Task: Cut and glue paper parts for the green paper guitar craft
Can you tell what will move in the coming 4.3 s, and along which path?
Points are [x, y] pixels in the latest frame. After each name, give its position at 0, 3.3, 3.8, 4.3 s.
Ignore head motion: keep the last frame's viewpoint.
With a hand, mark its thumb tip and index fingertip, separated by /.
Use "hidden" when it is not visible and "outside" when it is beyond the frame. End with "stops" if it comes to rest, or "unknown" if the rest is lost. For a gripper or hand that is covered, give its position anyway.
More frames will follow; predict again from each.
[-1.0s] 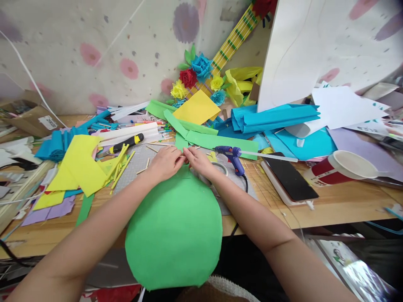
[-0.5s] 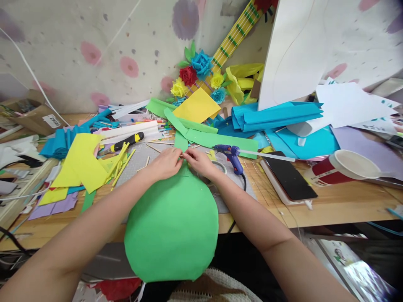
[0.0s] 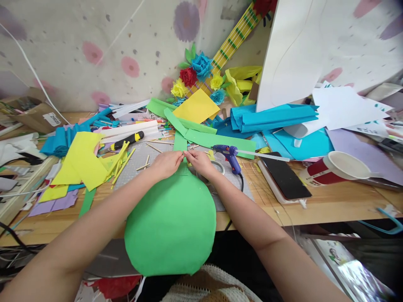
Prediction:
white-handled scissors: [216, 166] [178, 152] [187, 149] [196, 158]
short wooden stick pieces: [184, 154] hidden [172, 149] [184, 149]
right hand: [184, 150]/[187, 161] [179, 156]/[183, 152] [180, 152]/[183, 154] [190, 162]/[191, 163]

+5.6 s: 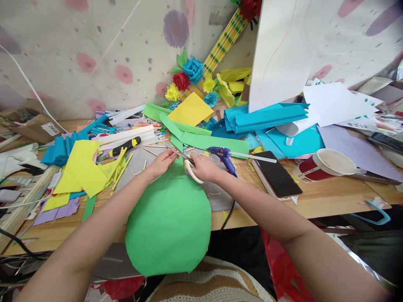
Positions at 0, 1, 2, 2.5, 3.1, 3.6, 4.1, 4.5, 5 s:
green paper guitar: [169, 218] [169, 218] [169, 218] [169, 218] [169, 218] [169, 218] [168, 217] [156, 150] [166, 119]
white-handled scissors: [188, 161] [192, 159] [189, 161] [187, 160] [197, 163] [192, 164] [186, 165] [185, 107] [185, 88]
tapered green paper strip: [171, 126] [171, 126] [171, 126] [171, 126] [171, 126] [171, 126] [191, 137] [199, 92] [211, 33]
short wooden stick pieces: [177, 154] [180, 153] [177, 153] [175, 153] [148, 157] [144, 167] [140, 163] [146, 166] [155, 170]
left hand: [179, 154]/[177, 159] [180, 150]/[181, 157] [178, 152]/[177, 159] [177, 153]/[175, 160] [154, 158]/[151, 157] [143, 173]/[142, 169] [143, 165]/[139, 164] unknown
right hand: [186, 165]/[189, 162] [187, 164]/[187, 161] [186, 166]/[188, 163] [185, 163]/[188, 164] [189, 167]/[195, 169] unknown

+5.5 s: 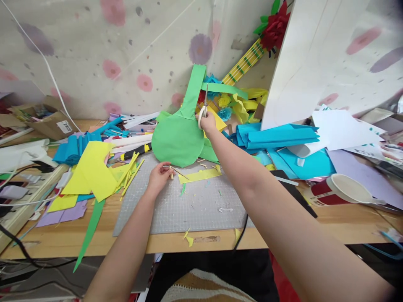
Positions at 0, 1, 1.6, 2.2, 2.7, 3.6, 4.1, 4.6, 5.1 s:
white-handled scissors: [203, 109] [197, 167] [207, 181] [207, 174] [225, 161] [204, 156] [208, 155] [185, 169] [163, 172]
short wooden stick pieces: [171, 173] [148, 167] [167, 168] [172, 170] [169, 170] [158, 173] [153, 168] [139, 163] [129, 162]
long wooden stick: [179, 173] [179, 173] [179, 173] [179, 173] [179, 173] [179, 173] [179, 173] [179, 173] [155, 180]
left hand: [175, 169]/[171, 165] [148, 164]/[146, 161] [165, 165]/[165, 164] [171, 166]/[169, 165] [169, 167]/[167, 167] [161, 167]/[155, 166] [154, 163]/[150, 161] [137, 160]/[132, 159] [126, 160]/[121, 160]
right hand: [197, 116]/[200, 115] [194, 178]/[197, 174] [205, 190]/[205, 185] [206, 180]/[209, 179] [219, 165]/[219, 163] [208, 166]/[209, 161] [208, 165]/[210, 160] [180, 180]/[184, 173] [165, 180]/[166, 174]

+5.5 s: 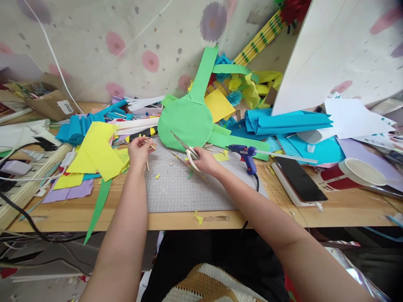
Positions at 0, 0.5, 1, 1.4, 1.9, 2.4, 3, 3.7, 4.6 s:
white-handled scissors: [188, 152] [197, 160] [208, 155] [207, 157] [205, 162] [198, 149] [195, 148] [198, 151] [207, 144]
short wooden stick pieces: [151, 146] [165, 154] [177, 152] [178, 151] [181, 153] [185, 154] [173, 161] [162, 147] [164, 153]
long wooden stick: [188, 165] [184, 161] [198, 163] [198, 164] [198, 169] [196, 166] [192, 163] [202, 166] [202, 165]
left hand: [151, 140]/[147, 139] [170, 150]/[166, 146] [177, 146]/[176, 144] [178, 147]/[176, 145] [181, 149]/[178, 148] [183, 150]/[181, 149] [182, 150]/[180, 149] [164, 150]/[165, 143] [196, 153]/[198, 148]
right hand: [186, 162]/[192, 157] [198, 167]/[201, 164] [206, 168]/[207, 163] [205, 170]/[205, 165] [205, 173]/[204, 168] [192, 160]/[196, 154] [188, 159]/[192, 155] [195, 163]/[197, 158] [197, 152]/[199, 151]

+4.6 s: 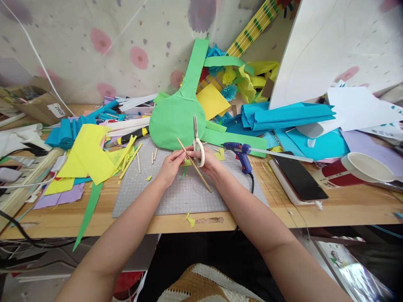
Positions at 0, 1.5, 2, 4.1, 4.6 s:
green paper guitar: [178, 117] [178, 117] [178, 117] [198, 90] [197, 85]
white-handled scissors: [197, 143] [201, 155] [193, 160] [235, 115] [233, 111]
long wooden stick: [195, 165] [180, 146] [183, 149] [136, 140] [132, 172]
left hand: [187, 153]/[190, 148] [179, 151]/[181, 152] [181, 153]/[182, 156] [138, 140]/[141, 140] [151, 149]/[148, 152]
right hand: [186, 153]/[190, 151] [196, 166]/[202, 158] [190, 168]/[197, 162] [219, 119]/[228, 114] [219, 115]/[228, 110]

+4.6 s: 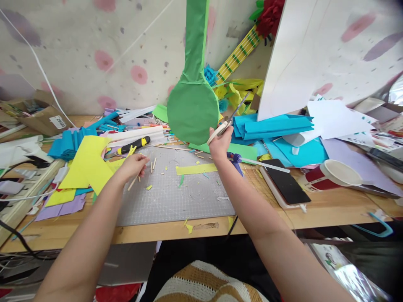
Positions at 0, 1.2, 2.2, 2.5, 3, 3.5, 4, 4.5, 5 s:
green paper guitar: [193, 102] [197, 96] [181, 114] [172, 117] stops
white-handled scissors: [225, 124] [224, 119] [211, 129] [201, 127] [193, 154] [202, 155] [202, 156] [196, 164] [189, 167]
long wooden stick: [173, 148] [184, 147] [172, 154] [168, 157] [182, 161] [176, 154] [173, 148] [176, 159] [173, 162]
left hand: [151, 159]/[148, 162] [178, 150]/[178, 148] unknown
right hand: [213, 127]/[221, 123] [210, 122]/[218, 120] [200, 132]/[207, 130] [193, 130]/[199, 128] [193, 161]/[195, 156] [195, 167]/[199, 162] [196, 161]/[204, 160] [190, 171]/[196, 164] [187, 174]/[192, 169]

